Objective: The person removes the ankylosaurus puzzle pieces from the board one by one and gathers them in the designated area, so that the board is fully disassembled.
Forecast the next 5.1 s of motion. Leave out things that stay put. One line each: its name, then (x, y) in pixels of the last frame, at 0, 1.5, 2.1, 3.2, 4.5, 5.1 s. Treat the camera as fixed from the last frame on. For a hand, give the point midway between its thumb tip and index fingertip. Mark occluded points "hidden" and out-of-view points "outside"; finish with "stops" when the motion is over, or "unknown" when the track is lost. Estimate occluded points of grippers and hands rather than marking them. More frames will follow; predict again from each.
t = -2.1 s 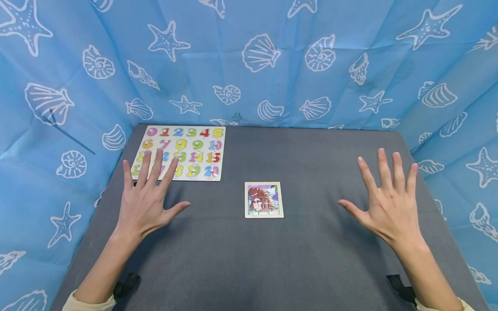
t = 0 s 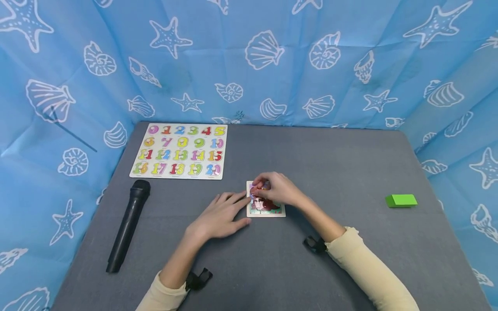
purple and red corner puzzle piece: (254, 188) (254, 188) (254, 188) (254, 188) (255, 188) (274, 180)
right hand: (259, 190) (259, 190) (260, 190) (261, 190) (259, 188) (280, 179)

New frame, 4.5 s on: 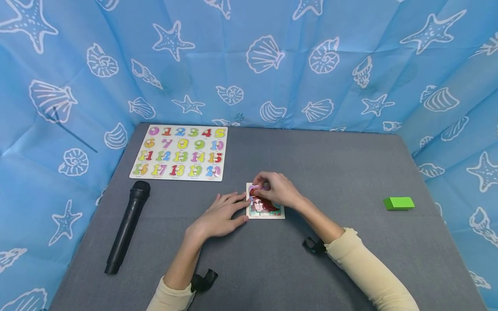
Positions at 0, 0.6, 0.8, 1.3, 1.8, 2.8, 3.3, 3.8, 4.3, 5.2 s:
purple and red corner puzzle piece: (255, 189) (274, 182) (287, 178) (300, 177) stops
right hand: (259, 190) (280, 180) (293, 176) (306, 175) (308, 176) (283, 187) (264, 191) (263, 193) (263, 191) (267, 190)

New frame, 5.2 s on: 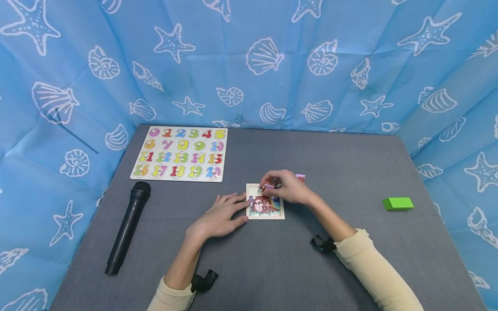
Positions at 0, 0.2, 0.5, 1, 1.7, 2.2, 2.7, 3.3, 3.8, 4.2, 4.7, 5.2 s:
purple and red edge puzzle piece: (268, 186) (273, 184) (287, 181) (307, 175) (312, 177) stops
right hand: (267, 191) (273, 187) (288, 183) (308, 176) (314, 177) (314, 178) (314, 177) (313, 178) (313, 178) (305, 178) (282, 187) (274, 193)

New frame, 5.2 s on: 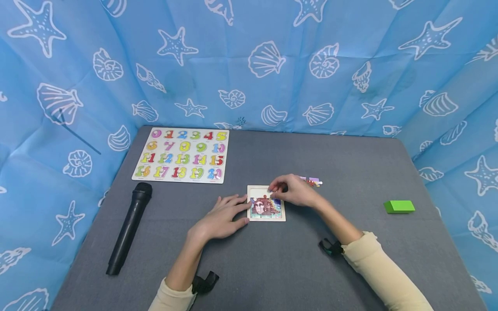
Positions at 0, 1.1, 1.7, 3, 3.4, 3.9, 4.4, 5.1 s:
blue and white corner puzzle piece: (275, 194) (275, 194) (277, 192) (286, 184) (307, 179) (327, 180) stops
right hand: (276, 195) (275, 197) (275, 197) (287, 187) (309, 180) (329, 179) stops

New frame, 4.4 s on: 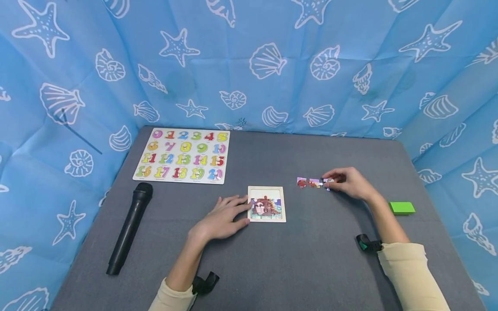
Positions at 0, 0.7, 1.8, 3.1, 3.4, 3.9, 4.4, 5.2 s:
blue and pink edge puzzle piece: (257, 205) (257, 205) (257, 205) (257, 205) (257, 205) (257, 203) (256, 202) (274, 197)
right hand: (329, 183) (329, 183) (295, 189) (260, 202) (259, 203) (259, 204) (258, 202) (279, 196)

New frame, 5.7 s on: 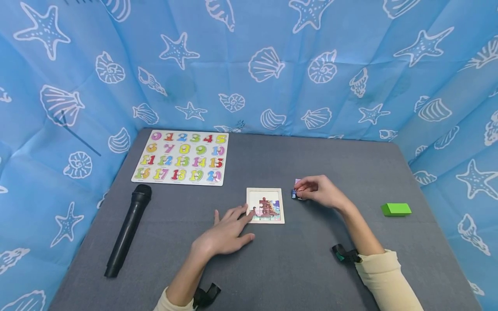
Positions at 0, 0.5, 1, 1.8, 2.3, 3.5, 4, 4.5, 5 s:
right hand: (302, 193) (306, 194) (305, 194) (292, 196) (271, 201) (270, 205) (270, 203) (270, 204) (278, 201)

